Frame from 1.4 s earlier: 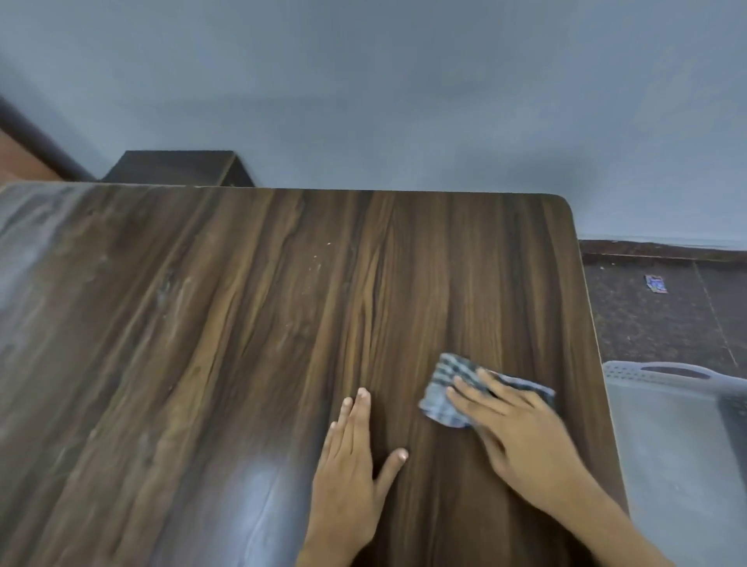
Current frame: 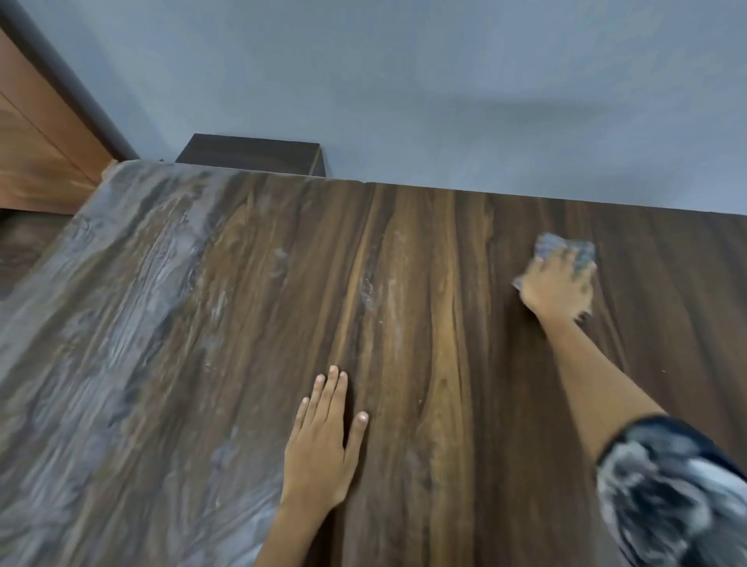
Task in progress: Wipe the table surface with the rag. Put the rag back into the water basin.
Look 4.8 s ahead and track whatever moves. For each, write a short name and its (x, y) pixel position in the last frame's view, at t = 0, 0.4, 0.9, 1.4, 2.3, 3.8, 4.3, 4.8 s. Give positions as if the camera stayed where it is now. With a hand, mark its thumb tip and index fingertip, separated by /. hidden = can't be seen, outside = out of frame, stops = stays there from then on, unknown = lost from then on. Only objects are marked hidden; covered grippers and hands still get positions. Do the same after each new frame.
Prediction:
checkered rag: (559, 264) (345, 369) (415, 289) (648, 454) outside (319, 546) (293, 113) hidden
left hand: (360, 417)/(335, 367) (309, 428)/(278, 385) (297, 445)/(283, 404) (278, 520)/(268, 468) (210, 475)/(210, 438) (322, 500)/(336, 462) (307, 25)/(327, 67) unknown
right hand: (539, 260)/(563, 251) (344, 391)/(330, 365) (400, 306)/(412, 271) (632, 474)/(648, 439) outside (327, 483)/(332, 464) outside unknown

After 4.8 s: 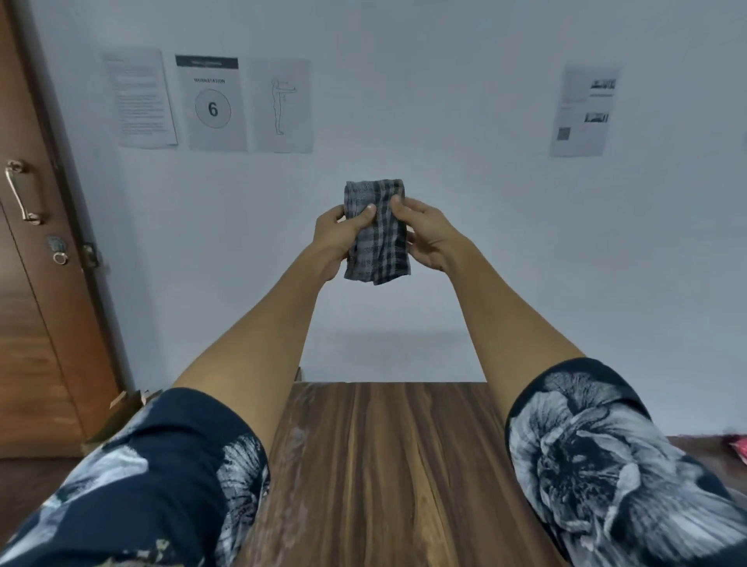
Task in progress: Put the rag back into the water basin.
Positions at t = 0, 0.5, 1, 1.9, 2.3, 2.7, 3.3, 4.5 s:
checkered rag: (376, 231) (376, 229) (374, 243) (456, 327) (553, 391) (706, 469) outside outside
left hand: (377, 206)/(371, 210) (377, 201)/(371, 205) (376, 213)/(370, 218) (459, 301)/(452, 302) (553, 365)/(546, 364) (702, 435)/(695, 440) outside outside
right hand: (389, 200)/(385, 202) (390, 209)/(383, 207) (393, 223)/(386, 219) (480, 309)/(474, 301) (582, 376)/(572, 366) outside/(733, 440) outside outside

